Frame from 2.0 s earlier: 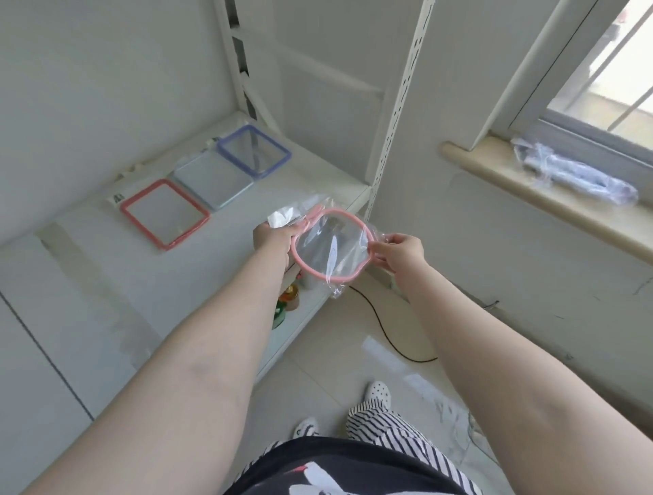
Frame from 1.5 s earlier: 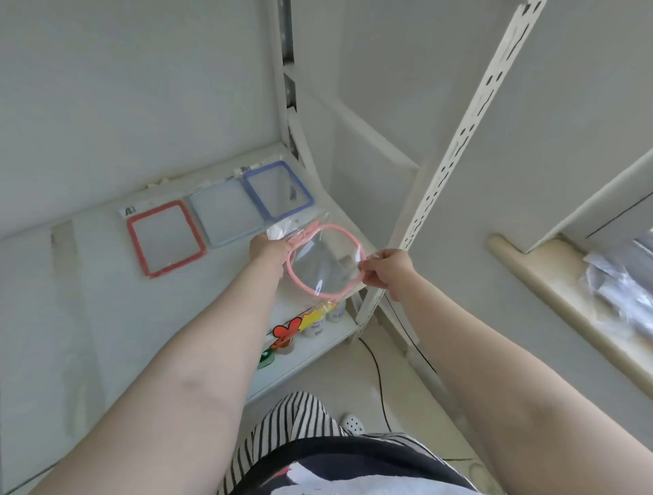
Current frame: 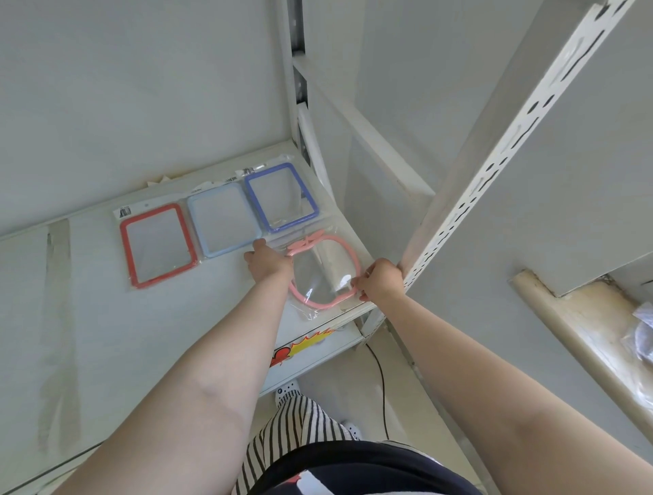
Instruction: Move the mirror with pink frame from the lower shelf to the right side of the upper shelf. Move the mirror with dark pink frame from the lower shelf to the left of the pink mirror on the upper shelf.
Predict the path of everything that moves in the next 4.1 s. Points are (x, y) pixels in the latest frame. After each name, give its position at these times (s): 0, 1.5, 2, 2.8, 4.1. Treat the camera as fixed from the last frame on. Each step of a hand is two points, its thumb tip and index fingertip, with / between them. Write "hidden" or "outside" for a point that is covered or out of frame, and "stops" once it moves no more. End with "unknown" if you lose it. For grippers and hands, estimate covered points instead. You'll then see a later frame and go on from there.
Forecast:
left hand: (286, 257)/(263, 242) outside outside outside outside
right hand: (358, 281)/(368, 279) (25, 488)/(31, 441) outside outside outside

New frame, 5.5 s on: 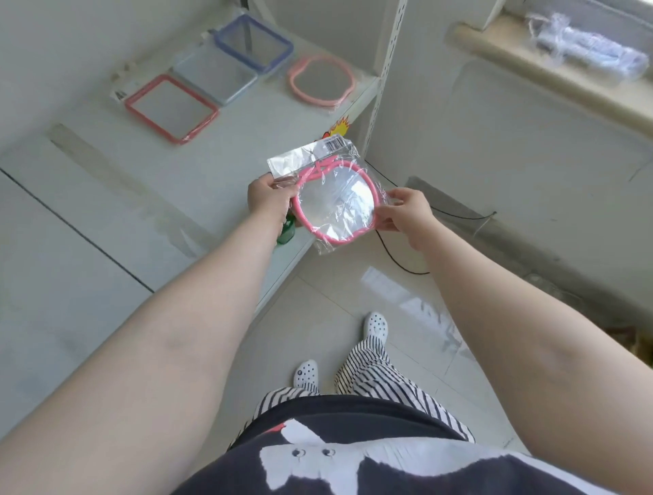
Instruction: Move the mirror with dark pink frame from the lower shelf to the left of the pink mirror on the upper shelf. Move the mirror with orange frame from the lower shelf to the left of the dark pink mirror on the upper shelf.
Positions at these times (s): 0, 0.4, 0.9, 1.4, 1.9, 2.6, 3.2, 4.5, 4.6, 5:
dark pink apple-shaped mirror: (335, 202) (340, 144) (293, 125) (280, 126) stops
left hand: (298, 190)/(294, 182) (307, 140)/(303, 132) (255, 112)/(248, 120) (244, 114)/(226, 119) (320, 114)/(280, 90) (317, 117)/(280, 92) (317, 118)/(282, 93) (270, 213)/(258, 192) (255, 235)/(243, 212) (141, 411)/(126, 384)
right hand: (376, 217)/(378, 199) (381, 146)/(380, 134) (331, 113)/(325, 109) (315, 111)/(315, 104) (324, 93)/(324, 70) (324, 100)/(325, 73) (325, 102)/(326, 76) (299, 186)/(282, 171) (287, 205)/(269, 190) (192, 343)/(169, 326)

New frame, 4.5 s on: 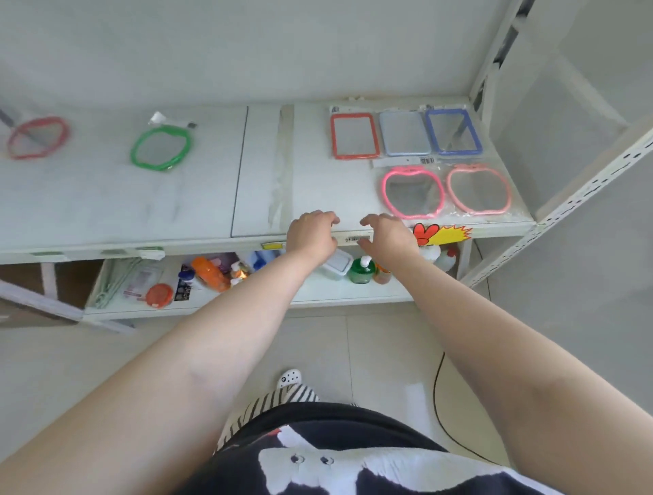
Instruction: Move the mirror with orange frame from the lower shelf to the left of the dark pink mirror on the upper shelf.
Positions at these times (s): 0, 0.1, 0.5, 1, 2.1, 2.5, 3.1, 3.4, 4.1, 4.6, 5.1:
orange apple-shaped mirror: (38, 138) (38, 138) (38, 138) (38, 138) (38, 138) (38, 138) (39, 139) (30, 152) (16, 179) (39, 247) (154, 304)
left hand: (326, 235)/(335, 217) (302, 238)/(312, 220) (156, 268)/(167, 248) (6, 267)/(19, 247) outside outside (9, 150)/(5, 149) outside outside outside/(22, 230) (124, 290)/(141, 280)
right hand: (363, 237)/(365, 219) (341, 240)/(343, 222) (210, 262)/(213, 242) (67, 256)/(71, 238) (15, 164)/(31, 151) (19, 158)/(37, 147) (37, 152)/(50, 150) (27, 159)/(53, 151) (9, 205)/(2, 200) (6, 281)/(35, 280) (136, 347)/(134, 347)

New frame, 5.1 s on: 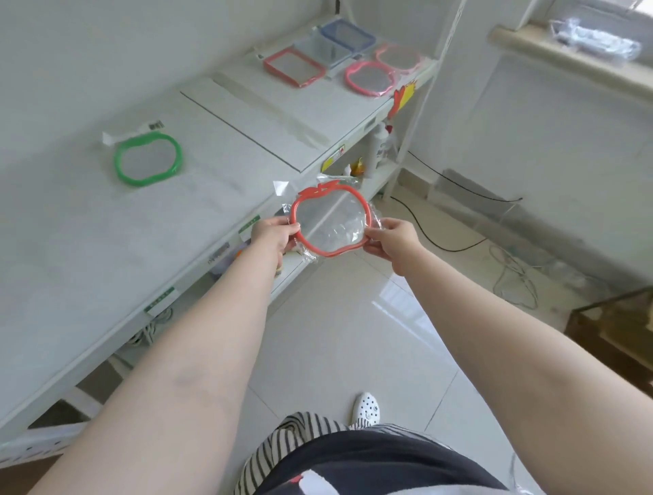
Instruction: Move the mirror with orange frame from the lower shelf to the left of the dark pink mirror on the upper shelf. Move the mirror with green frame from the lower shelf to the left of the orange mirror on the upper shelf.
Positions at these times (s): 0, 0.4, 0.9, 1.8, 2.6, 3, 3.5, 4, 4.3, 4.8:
orange apple-shaped mirror: (331, 218) (368, 175) (373, 107) (346, 99) (339, 98) stops
left hand: (299, 229)/(295, 222) (339, 183)/(335, 177) (347, 116)/(349, 103) (331, 71)/(318, 83) (348, 88)/(331, 77) (357, 95)/(332, 82) (360, 95)/(333, 83) (353, 89)/(339, 81) (341, 97)/(335, 89) (269, 169)/(262, 157)
right hand: (365, 232)/(369, 227) (400, 189)/(399, 187) (399, 121)/(403, 122) (372, 90)/(368, 84) (366, 91)/(373, 89) (371, 83)/(370, 74) (369, 89)/(369, 77) (369, 79)/(368, 70) (356, 86)/(349, 81) (292, 142)/(284, 136)

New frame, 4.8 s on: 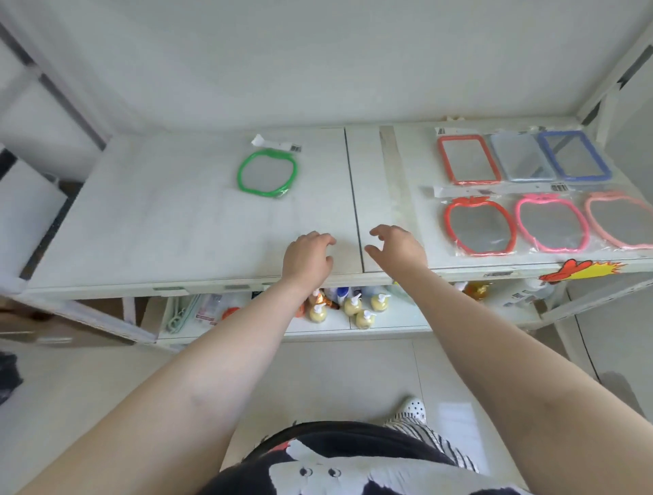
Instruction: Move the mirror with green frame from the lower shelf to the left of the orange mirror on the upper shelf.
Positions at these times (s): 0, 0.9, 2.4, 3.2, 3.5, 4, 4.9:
green apple-shaped mirror: (267, 173) (267, 173) (258, 200) (277, 242) (289, 311) (357, 419) (458, 309)
left hand: (325, 255)/(332, 238) (203, 239)/(206, 224) (232, 207)/(224, 200) (246, 262)/(237, 254) (249, 328)/(246, 317) (310, 437)/(311, 407) (426, 335)/(419, 312)
right hand: (370, 244)/(372, 231) (246, 236)/(251, 223) (263, 219)/(267, 227) (288, 270)/(288, 274) (302, 347)/(306, 366) (367, 476)/(380, 486) (482, 345)/(496, 347)

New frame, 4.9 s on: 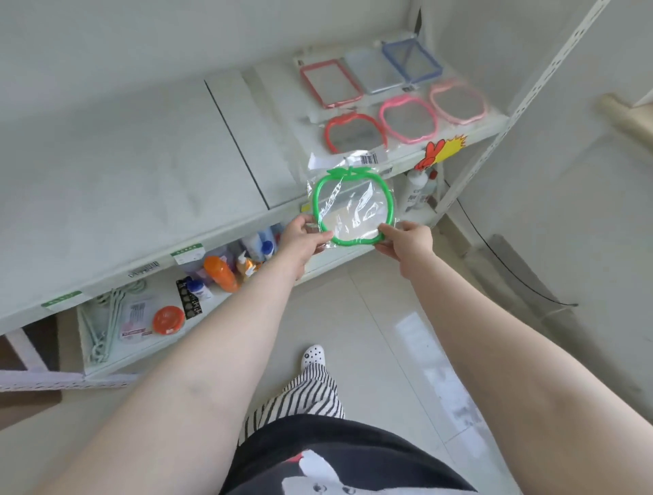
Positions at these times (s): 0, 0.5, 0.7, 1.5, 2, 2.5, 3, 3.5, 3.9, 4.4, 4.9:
green apple-shaped mirror: (353, 207) (304, 145) (294, 144) (293, 156) (298, 154) stops
left hand: (333, 236)/(322, 221) (292, 177)/(279, 170) (284, 174)/(269, 170) (323, 159)/(293, 138) (329, 159)/(300, 137) (342, 141)/(320, 121) (417, 123)/(398, 102) (424, 131)/(404, 107) (424, 130)/(404, 107) (387, 88)/(373, 77) (356, 90)/(346, 84)
right hand: (378, 227)/(390, 226) (333, 163)/(346, 159) (324, 156)/(333, 154) (346, 151)/(348, 131) (344, 148)/(348, 128) (361, 139)/(366, 116) (447, 108)/(454, 91) (452, 121)/(453, 105) (451, 120)/(451, 104) (420, 77)/(416, 61) (372, 85)/(365, 78)

